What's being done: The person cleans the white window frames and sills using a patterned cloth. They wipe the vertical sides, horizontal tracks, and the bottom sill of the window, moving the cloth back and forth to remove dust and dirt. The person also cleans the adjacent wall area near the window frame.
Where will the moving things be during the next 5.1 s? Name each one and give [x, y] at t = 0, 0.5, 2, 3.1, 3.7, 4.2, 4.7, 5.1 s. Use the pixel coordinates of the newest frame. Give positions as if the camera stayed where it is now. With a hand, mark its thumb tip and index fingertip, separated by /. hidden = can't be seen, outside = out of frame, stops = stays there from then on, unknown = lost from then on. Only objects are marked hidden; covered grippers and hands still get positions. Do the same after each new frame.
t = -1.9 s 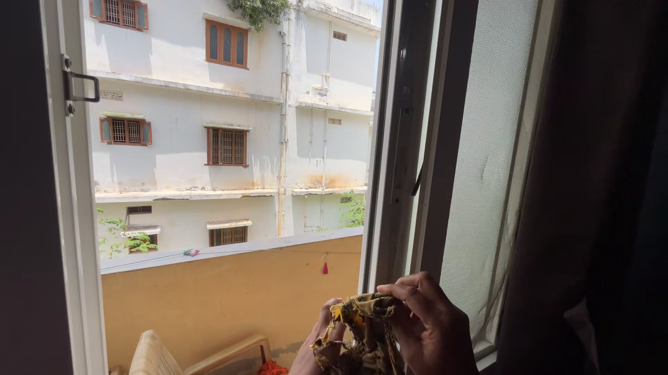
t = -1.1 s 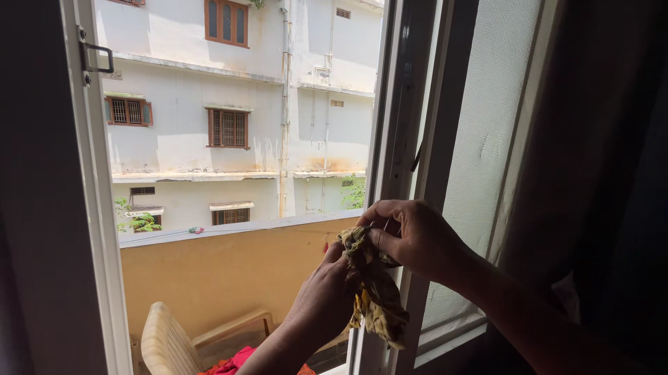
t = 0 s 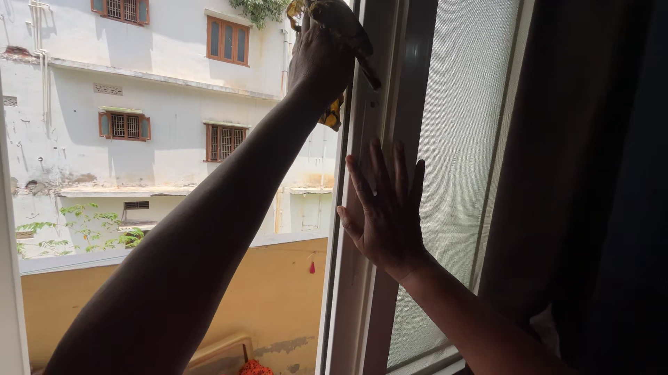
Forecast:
yellow and black patterned cloth: [336, 36] [359, 13] [336, 133] [336, 219] [320, 308] [296, 337] [299, 320] [302, 349]
left hand: [346, 47]/[355, 42] [381, 27]/outside [337, 116]/[340, 80] [337, 238]/[330, 196] [323, 329]/[320, 287] [289, 301]/[300, 289] [287, 272]/[290, 266] [286, 279]/[298, 271]
right hand: [341, 207]/[354, 156] [369, 164]/[394, 127] [348, 123]/[337, 104] [332, 243]/[339, 220] [308, 346]/[318, 317] [321, 370]/[323, 356] [333, 348]/[336, 335] [346, 340]/[351, 323]

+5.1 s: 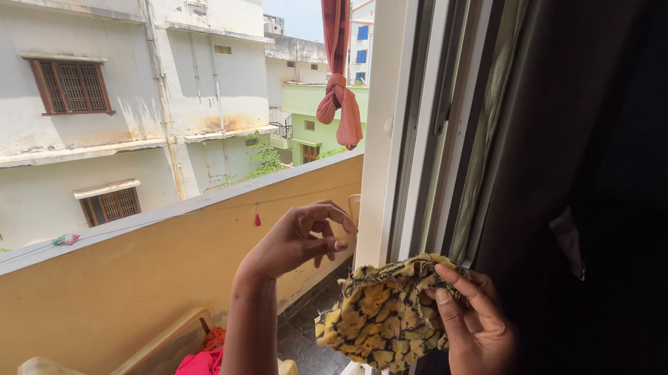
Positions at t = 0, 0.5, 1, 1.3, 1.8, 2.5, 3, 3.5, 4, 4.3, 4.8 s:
yellow and black patterned cloth: [388, 315] [424, 305] [402, 280] [387, 164] outside [399, 129] [400, 215] [388, 231] [415, 120] [407, 202] [442, 137]
left hand: [351, 244]/[355, 230] [382, 281]/[379, 277] [338, 253]/[346, 250] [317, 143]/[326, 120] outside [370, 139]/[373, 122] [367, 208]/[366, 217] [356, 188]/[356, 196] [396, 135]/[402, 92] [390, 211]/[387, 192] [401, 167]/[404, 144]
right hand: [441, 289]/[438, 270] [454, 287]/[449, 266] [487, 267]/[488, 239] [456, 215]/[466, 175] [405, 11]/outside [385, 177]/[407, 127] [383, 266]/[395, 226] [411, 285]/[414, 263] [431, 142]/[443, 112] [418, 226]/[422, 208] [469, 148]/[475, 134]

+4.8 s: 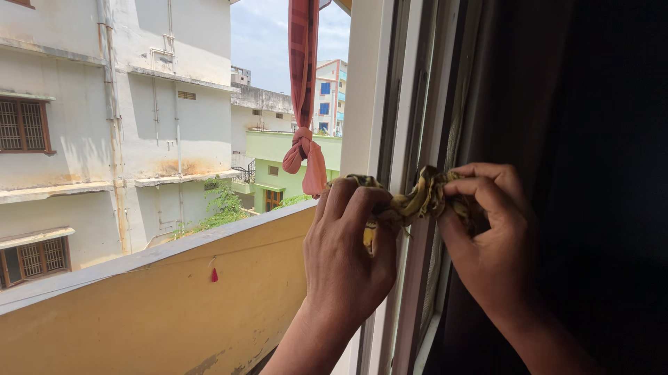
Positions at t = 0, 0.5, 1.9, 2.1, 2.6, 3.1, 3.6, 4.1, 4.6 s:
yellow and black patterned cloth: [415, 198] [399, 114] [371, 315] [387, 246] [372, 347] outside outside outside [379, 315]
left hand: [379, 227]/[381, 205] [406, 192]/[391, 131] [330, 306]/[334, 296] [354, 225]/[356, 213] [346, 342]/[350, 314] outside outside outside/[324, 374] outside
right hand: [440, 207]/[445, 196] [426, 126]/[430, 66] [422, 335]/[415, 305] [414, 266]/[408, 232] [392, 370]/[384, 337] outside outside outside/[381, 330] [353, 240]/[383, 198]

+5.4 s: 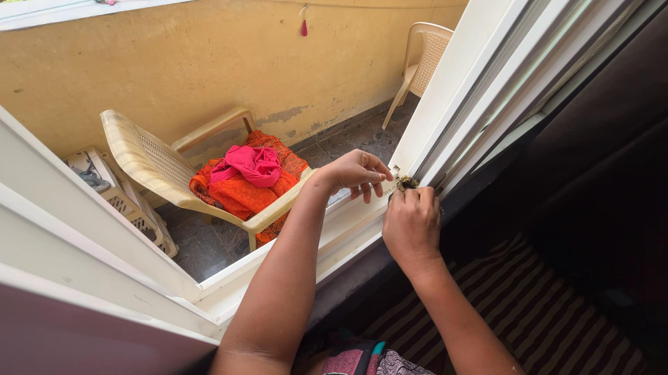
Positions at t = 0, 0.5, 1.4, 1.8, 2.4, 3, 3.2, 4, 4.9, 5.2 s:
yellow and black patterned cloth: [405, 184] [394, 194] outside outside [409, 150] [407, 184] [374, 218] [498, 187] [351, 273] [408, 219]
left hand: [382, 178]/[389, 179] [374, 155]/[378, 154] outside outside [417, 155]/[409, 142] [401, 191]/[402, 186] [356, 220]/[358, 220] [376, 247]/[371, 204] [290, 286]/[263, 254] [283, 279]/[263, 252]
right hand: [390, 201]/[398, 195] [417, 177]/[407, 160] [468, 76]/[555, 25] [472, 83]/[557, 34] [480, 90]/[548, 42] [492, 94]/[547, 44] [505, 98]/[555, 42] [542, 173]/[568, 157] [344, 291]/[321, 285] [426, 186]/[412, 173]

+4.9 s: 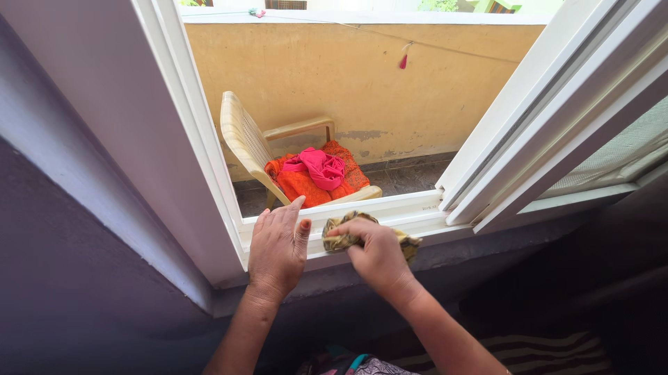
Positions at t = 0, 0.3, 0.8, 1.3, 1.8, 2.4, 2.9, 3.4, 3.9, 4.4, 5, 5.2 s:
yellow and black patterned cloth: [360, 233] [421, 206] [394, 218] [318, 222] [383, 184] [296, 26] hidden hidden outside outside [223, 1] [287, 104]
left hand: [311, 219]/[301, 197] [307, 212]/[301, 196] [312, 219]/[292, 192] [294, 220]/[283, 186] [323, 216]/[307, 190] [307, 168]/[231, 128] unknown
right hand: [351, 245]/[334, 233] [444, 182]/[434, 169] [387, 211]/[399, 212] [314, 191]/[307, 188] [397, 143]/[385, 136] outside unknown

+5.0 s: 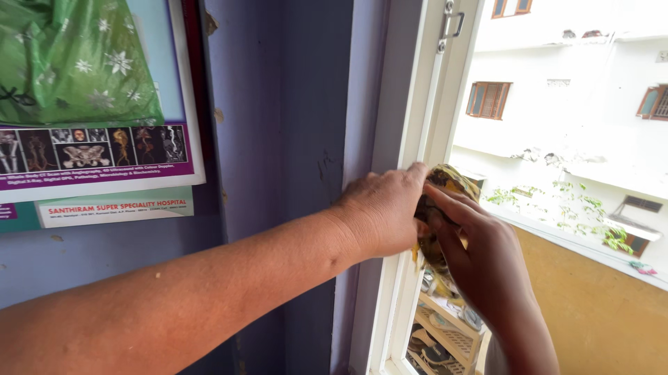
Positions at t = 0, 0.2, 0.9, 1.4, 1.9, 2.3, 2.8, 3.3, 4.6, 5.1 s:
yellow and black patterned cloth: [440, 208] [421, 259] [401, 200] [397, 212] [391, 247] [410, 289] [415, 160] [394, 133] [427, 225] [411, 291]
left hand: [419, 225]/[414, 184] [419, 226]/[424, 207] [424, 57]/[408, 59] [399, 143]/[389, 127] [379, 267]/[380, 254] [391, 254]/[415, 238] [402, 94]/[387, 35] [419, 164]/[386, 120] [438, 134]/[447, 108] [406, 213]/[413, 193]
right hand: [434, 223]/[431, 187] [439, 241]/[433, 204] [411, 237]/[415, 209] [417, 215]/[418, 195] [461, 210]/[458, 193] [449, 215]/[445, 199] [458, 218]/[462, 211] [423, 218]/[424, 206] [435, 219]/[429, 187] [415, 275]/[414, 274]

